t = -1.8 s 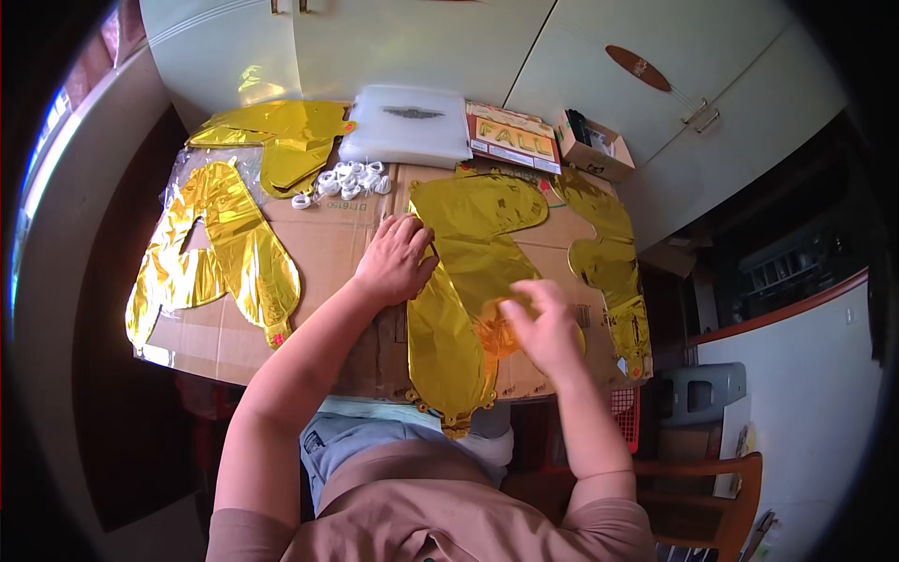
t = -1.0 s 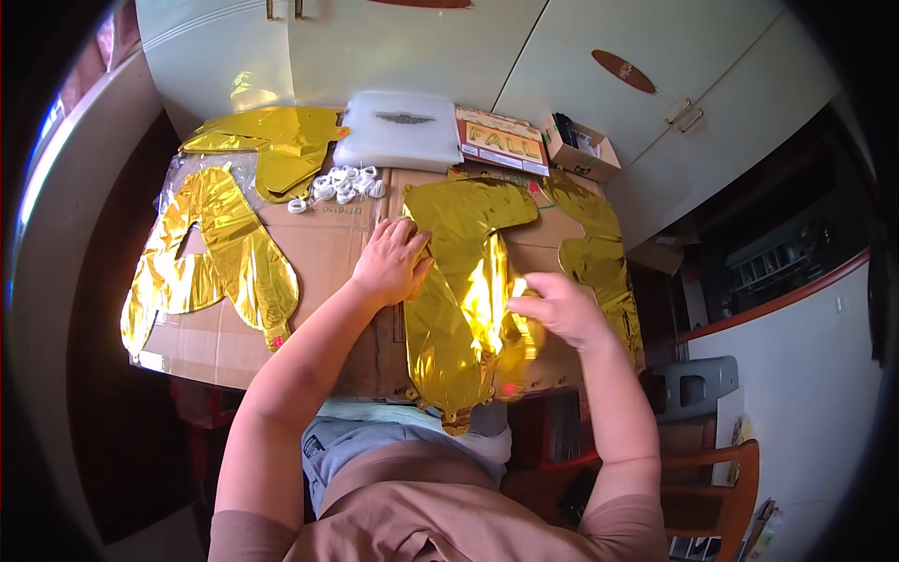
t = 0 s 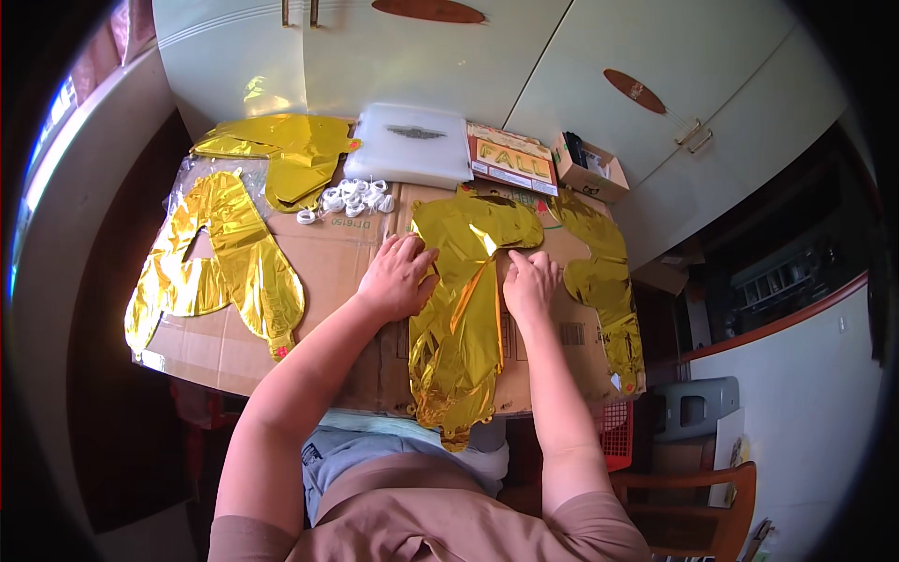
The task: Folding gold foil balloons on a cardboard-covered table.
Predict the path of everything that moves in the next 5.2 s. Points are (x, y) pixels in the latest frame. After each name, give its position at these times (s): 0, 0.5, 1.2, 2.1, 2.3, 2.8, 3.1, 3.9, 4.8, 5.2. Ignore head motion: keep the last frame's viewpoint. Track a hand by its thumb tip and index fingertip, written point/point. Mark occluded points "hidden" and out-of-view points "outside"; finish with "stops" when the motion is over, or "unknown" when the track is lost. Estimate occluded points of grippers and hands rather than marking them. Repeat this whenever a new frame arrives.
right hand: (515, 267)/(515, 253) (461, 254)/(467, 221) (502, 224)/(511, 217) (477, 223)/(504, 189) (484, 224)/(528, 193) (505, 216)/(509, 220) (502, 225)/(512, 228) (467, 243)/(468, 228) (505, 268)/(502, 249) (450, 338)/(463, 296)

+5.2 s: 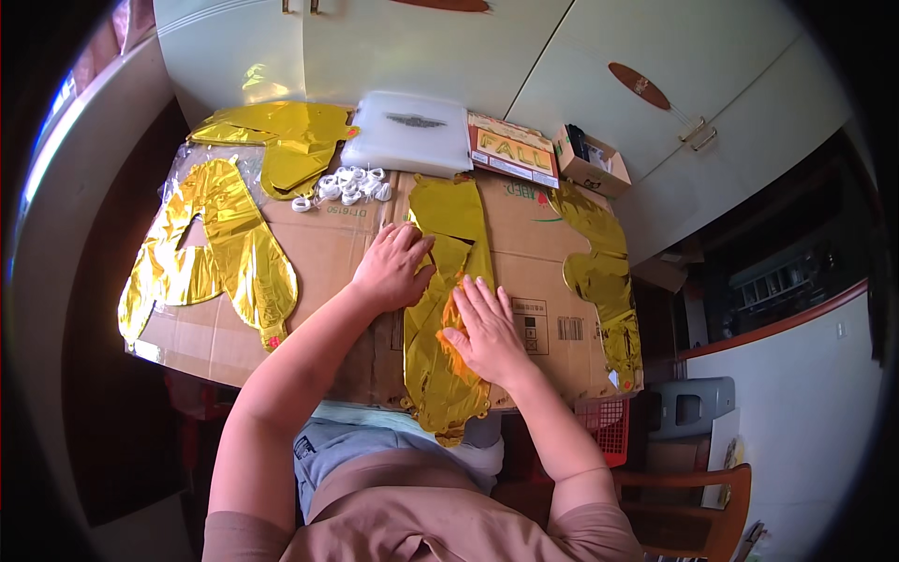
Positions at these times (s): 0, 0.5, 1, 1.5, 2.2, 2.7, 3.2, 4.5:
left hand: (431, 268)/(431, 237) (431, 268)/(431, 239) (429, 252)/(429, 233) (434, 253)/(428, 237) (469, 268)/(480, 255) (466, 269)/(481, 248) stops

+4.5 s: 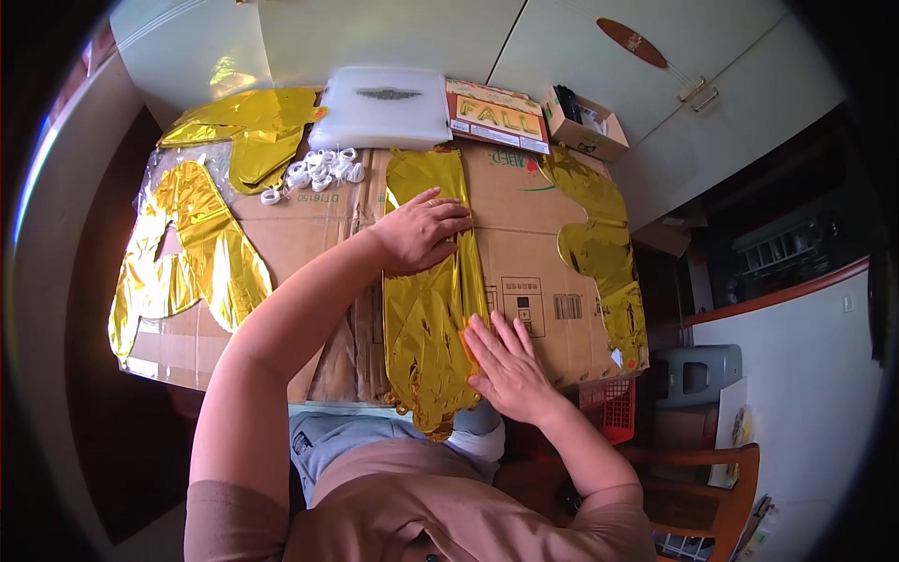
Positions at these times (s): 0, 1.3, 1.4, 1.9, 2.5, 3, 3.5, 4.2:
stack of gold foil letter balloons: (431, 285) (431, 286) (432, 286) (434, 282) (446, 278) (431, 290) (435, 304) (434, 303)
left hand: (452, 247)/(470, 222) (451, 246)/(468, 221) (451, 244)/(466, 221) (454, 240)/(460, 226) (425, 313)/(447, 283) (450, 274)/(468, 258) (457, 278)/(474, 267) (454, 279)/(474, 265)
right hand: (471, 376)/(469, 329) (490, 384)/(485, 357) (487, 367)/(482, 341) (453, 346)/(449, 323) (451, 340)/(451, 318) (451, 342)/(449, 321) (462, 421)/(461, 391) (451, 391)/(444, 374)

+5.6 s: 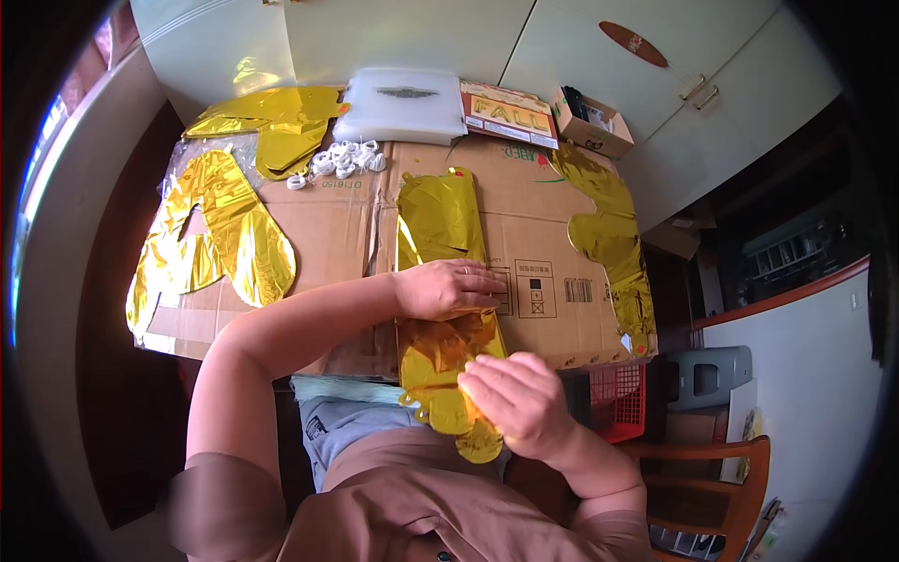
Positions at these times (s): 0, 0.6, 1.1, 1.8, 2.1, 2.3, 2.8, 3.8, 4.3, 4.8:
stack of gold foil letter balloons: (448, 320) (429, 321) (431, 257) (426, 243) (418, 239) (414, 245) (408, 247) (409, 248) (399, 259) (391, 261)
left hand: (477, 312)/(498, 303) (479, 232)/(525, 262) (482, 246)/(519, 288) (368, 226)/(420, 250) (406, 303)/(409, 286) (401, 301)/(408, 285) (392, 298)/(401, 282) (390, 294)/(399, 280) (370, 343)/(352, 287) (367, 346)/(351, 287)
right hand: (478, 397)/(469, 375) (475, 376)/(460, 358) (480, 343)/(466, 321) (435, 215)/(439, 199) (420, 200)/(422, 198) (415, 209)/(421, 208) (477, 243)/(479, 240) (466, 309)/(466, 304) (454, 314)/(464, 318) (455, 309)/(463, 313)

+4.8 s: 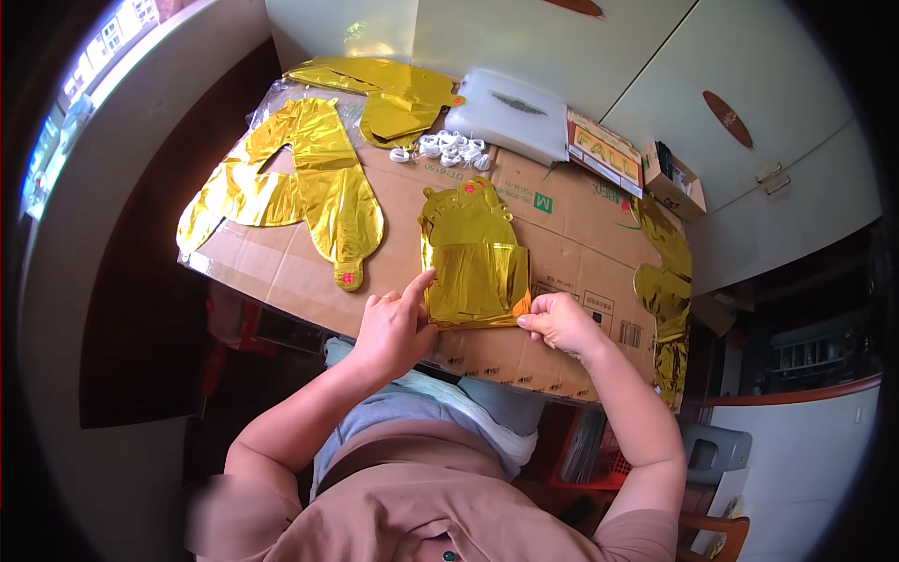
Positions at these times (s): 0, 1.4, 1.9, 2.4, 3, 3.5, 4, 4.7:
stack of gold foil letter balloons: (473, 257) (538, 287) (537, 287) (537, 285) (524, 286) (514, 283) stops
left hand: (428, 331)/(430, 270) (480, 335)/(489, 292) (486, 331)/(503, 303) (507, 328)/(523, 312) (509, 340)/(525, 324) (531, 381)/(548, 330) (509, 350)/(506, 304) (492, 347)/(486, 294)
right hand: (518, 320)/(523, 325) (562, 355)/(569, 363) (562, 352)/(568, 363) (561, 352)/(569, 363) (560, 356)/(567, 365) (556, 355)/(563, 364) (555, 354)/(561, 364) (545, 325)/(548, 330)

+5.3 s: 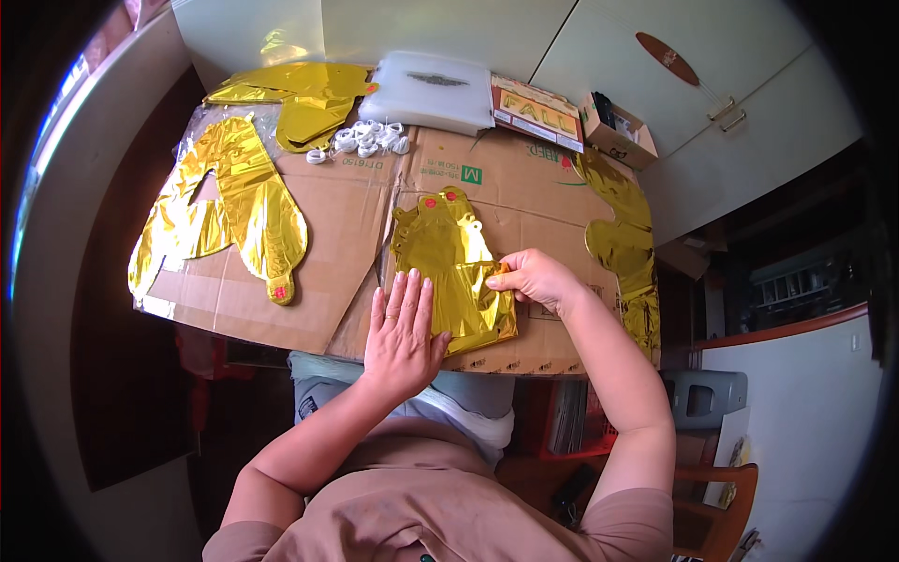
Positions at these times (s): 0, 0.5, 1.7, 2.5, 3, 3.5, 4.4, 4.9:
stack of gold foil letter balloons: (451, 270) (447, 269) (453, 274) (445, 298) (443, 301) (441, 298) (443, 302) (435, 280)
left hand: (443, 336)/(425, 281) (443, 336)/(424, 280) (443, 334)/(428, 281) (476, 297)/(490, 285) (466, 312)/(483, 298) (483, 295)/(480, 277) (489, 274)/(481, 257) (477, 351)/(501, 318)
right hand: (486, 282)/(488, 284) (487, 291)/(489, 288) (511, 331)/(511, 316) (507, 337)/(515, 316) (507, 339)/(515, 319) (508, 339)/(515, 322) (508, 337)/(513, 319) (509, 335)/(506, 322)

